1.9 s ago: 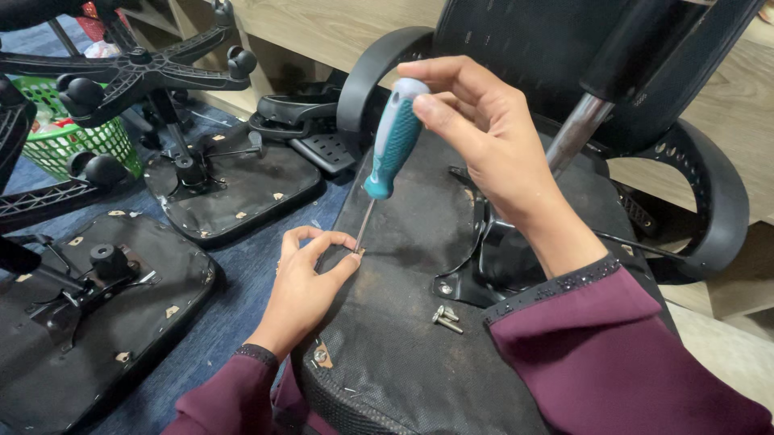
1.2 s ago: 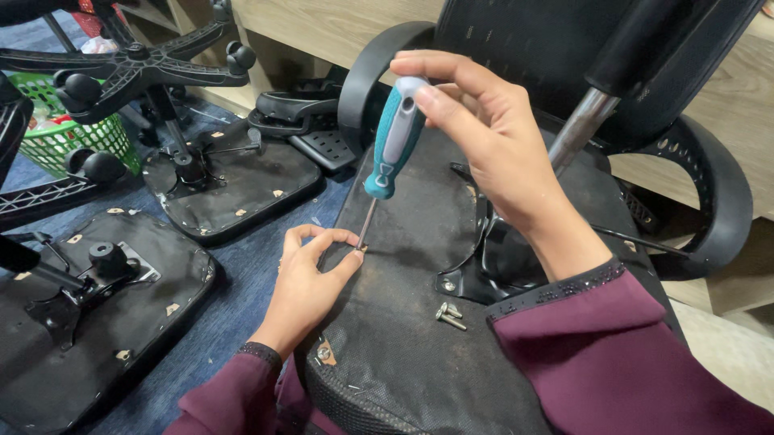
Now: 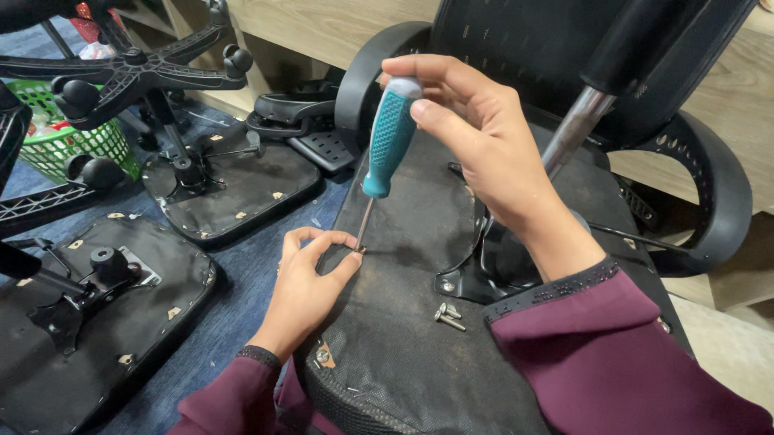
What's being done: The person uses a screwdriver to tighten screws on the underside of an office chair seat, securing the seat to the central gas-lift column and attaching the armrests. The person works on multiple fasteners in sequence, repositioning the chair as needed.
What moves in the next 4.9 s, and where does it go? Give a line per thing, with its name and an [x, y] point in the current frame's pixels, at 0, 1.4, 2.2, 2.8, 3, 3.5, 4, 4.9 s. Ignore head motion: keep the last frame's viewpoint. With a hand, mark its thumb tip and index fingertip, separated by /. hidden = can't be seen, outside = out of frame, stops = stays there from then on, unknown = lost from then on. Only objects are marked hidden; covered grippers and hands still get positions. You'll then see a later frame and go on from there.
right hand: [418, 115]/[397, 77] [395, 108]/[387, 75] [397, 117]/[385, 76] [394, 118]/[380, 70] [390, 117]/[380, 73] [399, 107]/[380, 72] [402, 113]/[382, 78] [388, 117]/[383, 68]

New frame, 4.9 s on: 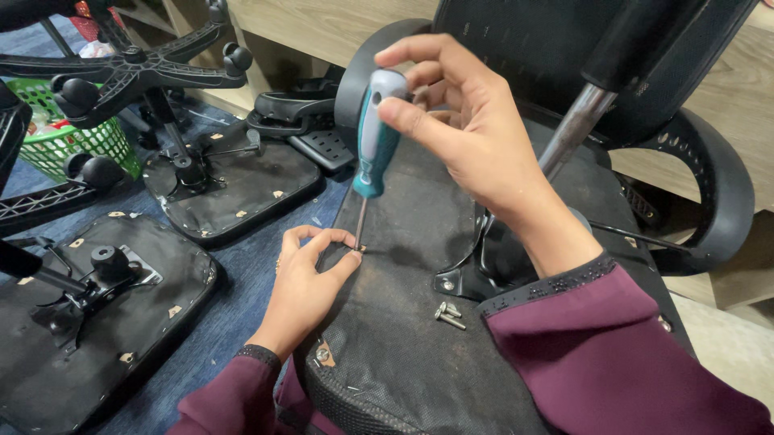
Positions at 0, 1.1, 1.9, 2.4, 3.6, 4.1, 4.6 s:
right hand: [384, 112]/[378, 62] [402, 105]/[377, 66] [399, 114]/[383, 72] [400, 107]/[380, 65] [375, 121]/[375, 67] [368, 116]/[363, 73] [400, 108]/[376, 73]

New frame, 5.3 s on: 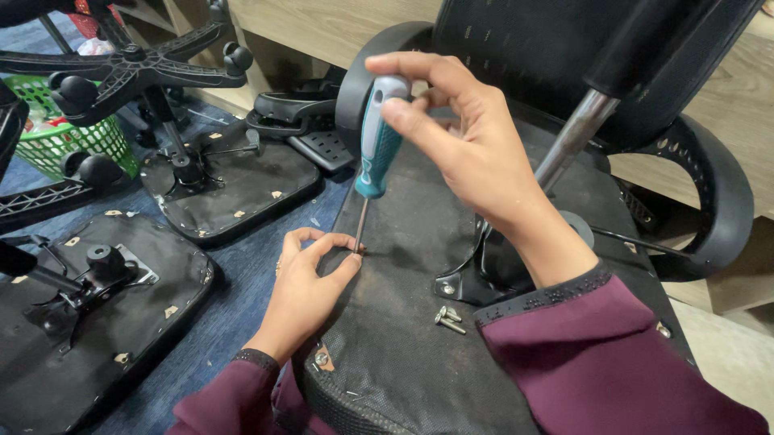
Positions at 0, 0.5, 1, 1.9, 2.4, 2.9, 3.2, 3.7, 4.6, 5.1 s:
teal and grey screwdriver: [376, 163] [381, 164] [380, 164] [377, 159] [381, 166] [396, 169] [391, 176] [402, 173] [392, 168] [385, 165]
right hand: [381, 110]/[366, 63] [383, 115]/[375, 71] [374, 112]/[369, 70] [382, 109]/[375, 64] [382, 111]/[373, 78] [412, 115]/[391, 79] [391, 138]/[393, 92] [402, 127]/[406, 96] [380, 135]/[392, 104] [392, 137]/[392, 76]

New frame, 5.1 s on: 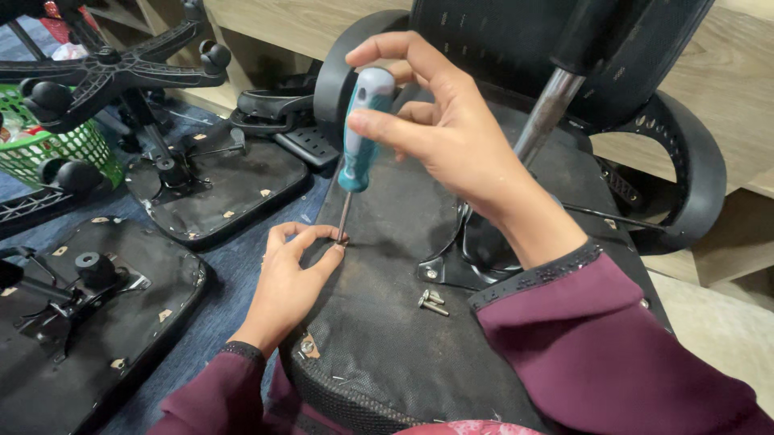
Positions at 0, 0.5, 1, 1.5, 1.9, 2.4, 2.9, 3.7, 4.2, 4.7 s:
teal and grey screwdriver: [358, 155] [364, 156] [373, 157] [369, 153] [374, 154] [371, 154] [375, 160] [376, 164] [371, 156] [366, 157]
right hand: [362, 126]/[359, 64] [371, 126]/[355, 64] [398, 125]/[375, 77] [367, 119]/[361, 70] [380, 117]/[361, 68] [381, 119]/[369, 72] [374, 127]/[371, 80] [369, 139]/[365, 88] [380, 129]/[354, 76] [368, 129]/[354, 84]

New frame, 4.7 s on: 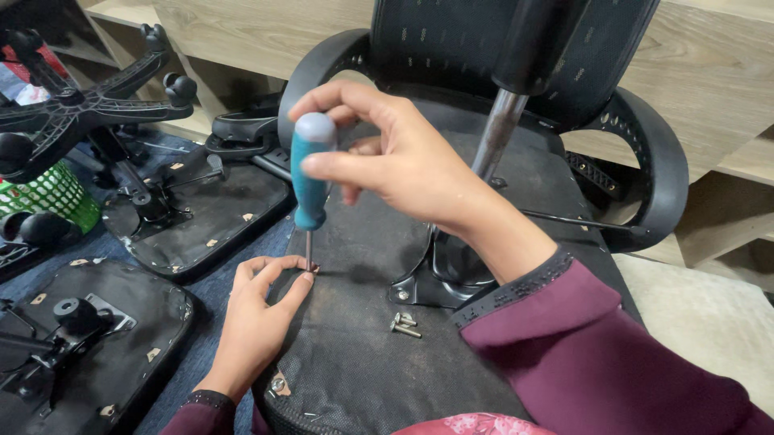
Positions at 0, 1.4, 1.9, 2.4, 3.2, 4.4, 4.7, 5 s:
teal and grey screwdriver: [311, 191] [327, 197] [324, 189] [312, 189] [314, 192] [321, 189] [332, 192] [319, 192]
right hand: [307, 164]/[291, 119] [304, 179]/[315, 146] [317, 164]/[303, 109] [317, 156]/[299, 99] [307, 176]/[306, 121] [325, 177]/[311, 105] [324, 172]/[324, 133] [323, 179]/[308, 130]

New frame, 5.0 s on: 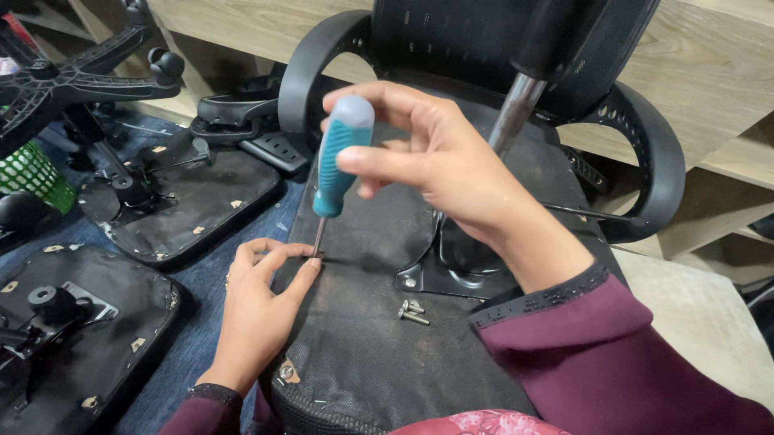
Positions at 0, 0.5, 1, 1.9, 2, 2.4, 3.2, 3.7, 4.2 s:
teal and grey screwdriver: [334, 175] [327, 179] [311, 171] [334, 175] [332, 172] [333, 173] [325, 175] [337, 172] [337, 170]
left hand: [315, 268]/[309, 251] [321, 267]/[313, 245] [310, 181]/[304, 160] [351, 192]/[312, 129] [339, 190]/[307, 140] [346, 193]/[315, 142] [331, 182]/[320, 137] [338, 180]/[327, 141] [338, 183]/[316, 131]
right hand: [341, 161]/[324, 108] [318, 159]/[310, 106] [327, 153]/[312, 87] [325, 134]/[339, 86] [328, 137]/[331, 86] [325, 137]/[339, 87] [335, 148]/[306, 88] [337, 138]/[322, 83] [338, 137]/[327, 82]

